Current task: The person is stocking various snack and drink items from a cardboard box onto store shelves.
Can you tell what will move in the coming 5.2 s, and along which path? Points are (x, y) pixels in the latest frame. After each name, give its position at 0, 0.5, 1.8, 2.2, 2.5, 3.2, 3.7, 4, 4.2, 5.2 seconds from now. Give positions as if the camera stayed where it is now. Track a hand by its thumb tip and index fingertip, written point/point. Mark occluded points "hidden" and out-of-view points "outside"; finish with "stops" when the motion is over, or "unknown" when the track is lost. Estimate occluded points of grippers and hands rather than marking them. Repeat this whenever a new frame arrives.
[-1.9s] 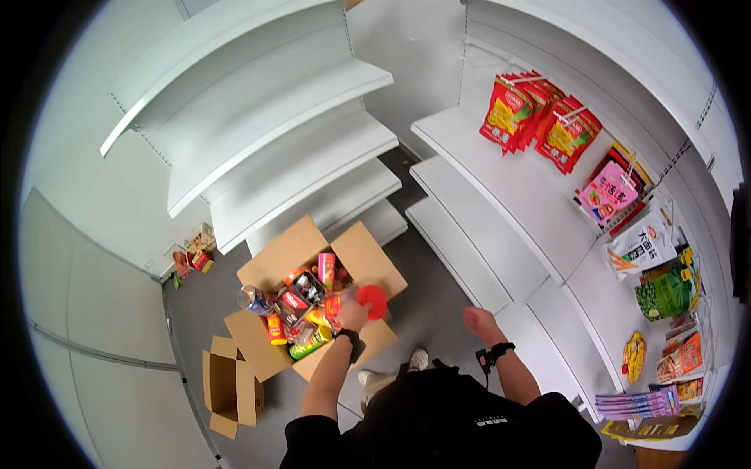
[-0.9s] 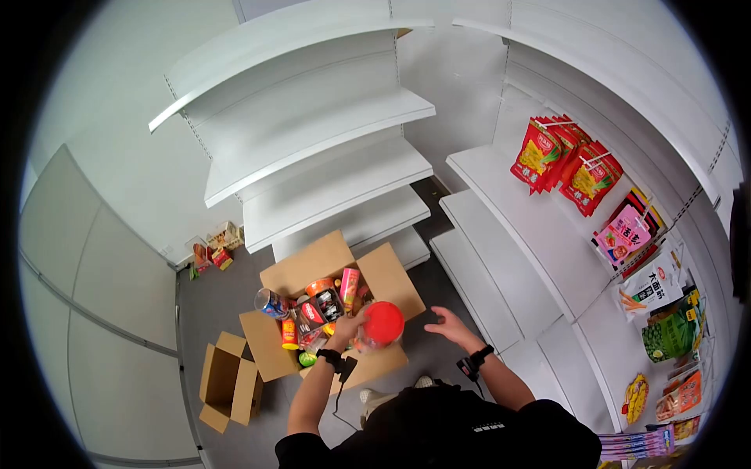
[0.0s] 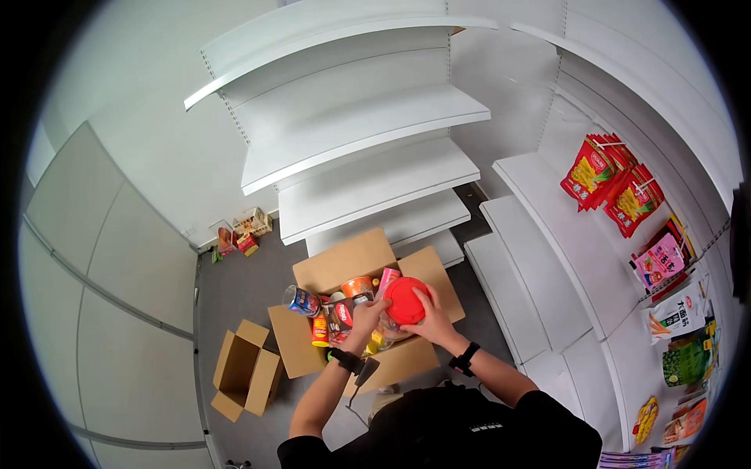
clear candy jar with red lid: (400, 310) (325, 267) (277, 148) (254, 125) (225, 55) (210, 44) (214, 41) (204, 45) stops
left hand: (388, 298)/(384, 311) (306, 262)/(311, 270) (276, 205)/(271, 192) (252, 225)/(255, 213) (237, 253)/(244, 243) (221, 305)/(226, 298) (227, 305)/(233, 300) (230, 295)/(238, 291) (234, 298)/(241, 293) (247, 310)/(255, 307)
right hand: (405, 328)/(416, 288) (335, 279)/(341, 240) (255, 131)/(274, 92) (222, 93)/(236, 61) (180, 31)/outside (169, 32)/(195, 0) (183, 28)/(216, 4) (182, 61)/(196, 30) (199, 66)/(213, 39) (224, 113)/(229, 99)

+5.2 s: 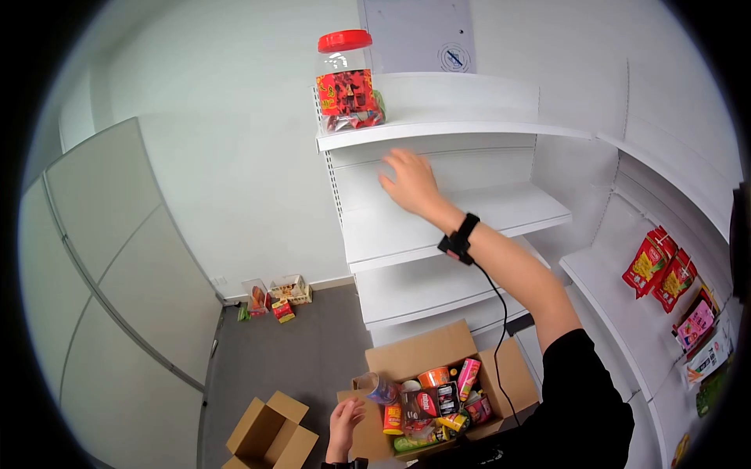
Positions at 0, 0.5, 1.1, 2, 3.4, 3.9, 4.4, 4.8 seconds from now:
blue-labelled snack tub: (380, 389) (380, 389) (380, 389) (380, 389) (389, 379) (425, 363) (445, 353) (462, 308)
left hand: (351, 403)/(356, 400) (363, 410)/(370, 409) (394, 412)/(397, 414) (410, 425)/(409, 429) (387, 389)/(388, 390) (414, 381)/(414, 377) (425, 368)/(424, 351) (401, 374)/(397, 360)
right hand: (383, 176)/(388, 161) (443, 324)/(443, 322) (473, 399)/(466, 402) (480, 416)/(475, 419) (472, 401)/(467, 404) (429, 388)/(447, 352) (442, 372)/(459, 342) (459, 322)/(472, 296)

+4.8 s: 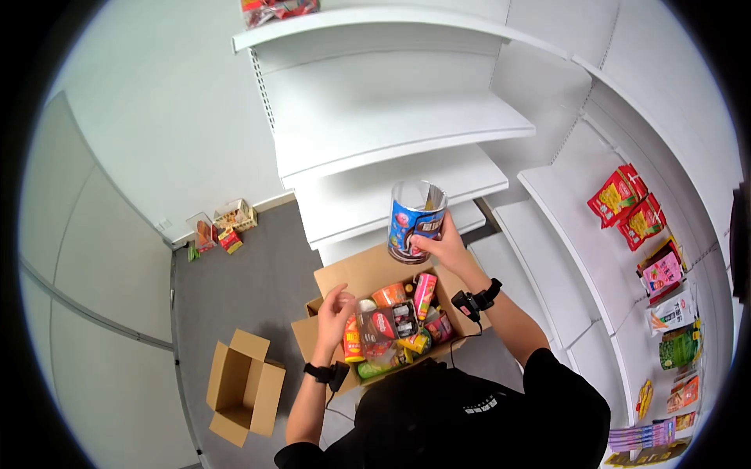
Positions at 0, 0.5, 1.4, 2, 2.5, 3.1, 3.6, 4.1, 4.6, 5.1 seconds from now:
blue-labelled snack tub: (417, 223) (409, 80) outside outside stops
left hand: (352, 302)/(347, 286) (335, 320)/(328, 307) (312, 349)/(302, 338) (315, 349)/(306, 338) (318, 352)/(309, 342) (331, 357)/(325, 349) (347, 357)/(343, 349) (347, 359)/(343, 353) (338, 366)/(333, 360) (347, 356)/(343, 349)
right hand: (414, 240)/(427, 208) (412, 90)/(419, 63) outside (344, 3)/outside (348, 2)/(357, 2) (428, 127)/(414, 121) (456, 248)/(443, 250) (432, 311)/(428, 317) (416, 325)/(414, 326) (411, 310)/(410, 309)

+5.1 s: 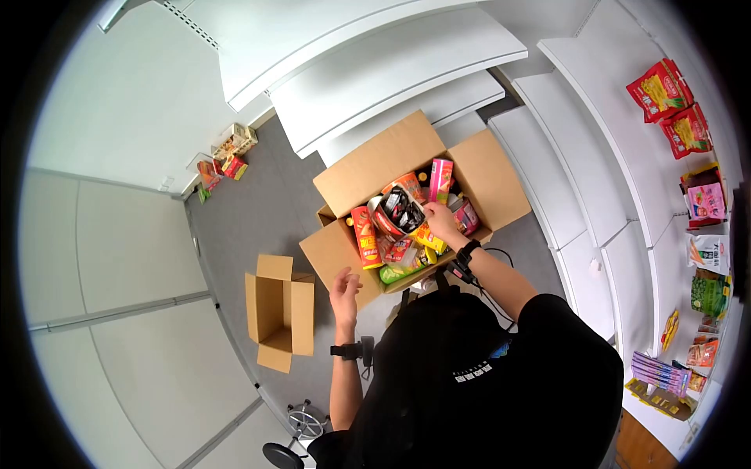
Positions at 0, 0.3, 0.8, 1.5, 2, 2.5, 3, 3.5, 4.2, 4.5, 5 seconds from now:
brown Nabati wafer box: (397, 212) (399, 218) (385, 238) (376, 184) (411, 120) outside hidden hidden hidden hidden hidden
left hand: (354, 277)/(350, 269) (367, 266)/(359, 253) (395, 268)/(376, 234) (390, 233)/(366, 200) (402, 207)/(355, 164) (395, 220)/(350, 193) (402, 237)/(359, 216) (408, 250)/(364, 233) (391, 249)/(355, 239) (391, 246)/(357, 234) (385, 252)/(354, 240)
right hand: (425, 209)/(424, 207) (424, 201)/(424, 200) (403, 200)/(397, 197) (425, 218)/(416, 161) (466, 157)/(453, 100) outside unknown

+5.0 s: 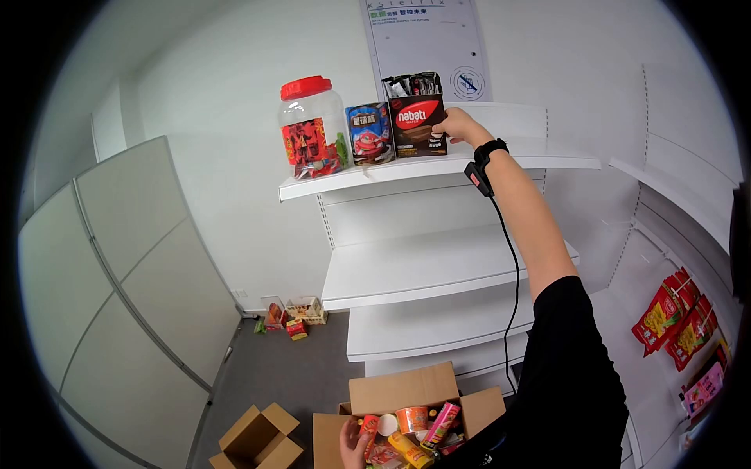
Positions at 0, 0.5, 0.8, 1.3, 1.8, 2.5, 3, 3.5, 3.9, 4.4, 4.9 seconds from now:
left hand: (366, 435)/(352, 422) (368, 440)/(352, 425) (367, 441)/(353, 428) (377, 438)/(367, 427) (373, 442)/(365, 431) (370, 449)/(362, 439) (369, 454)/(362, 445) (351, 458)/(346, 450) (340, 457)/(338, 449) (321, 462)/(320, 455) (314, 461)/(314, 455)
right hand: (431, 130)/(437, 124) (431, 136)/(444, 132) (438, 141)/(448, 141) (476, 199)/(476, 194) (461, 358)/(464, 357) (456, 435)/(456, 436) (455, 441)/(456, 444) (441, 448)/(443, 453) (424, 458)/(431, 457) (392, 460)/outside (386, 455)/(391, 462)

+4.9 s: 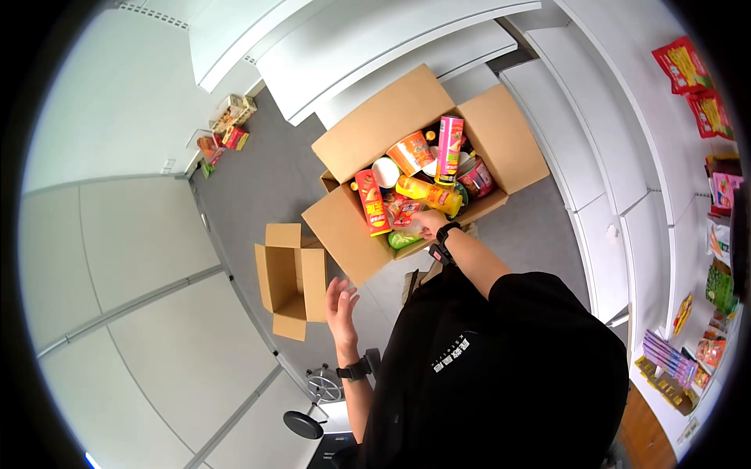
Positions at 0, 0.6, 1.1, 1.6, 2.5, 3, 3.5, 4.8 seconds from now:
small clear candy box with red label: (405, 213) (423, 147) outside hidden hidden hidden hidden hidden
left hand: (343, 292)/(337, 280) (356, 257)/(348, 240) (348, 246)/(341, 230) (353, 235)/(346, 220) (376, 215)/(373, 196) (387, 250)/(383, 230) (398, 236)/(397, 218) (392, 225)/(392, 211)
right hand: (408, 215)/(416, 220) (445, 148)/(441, 157) outside unknown

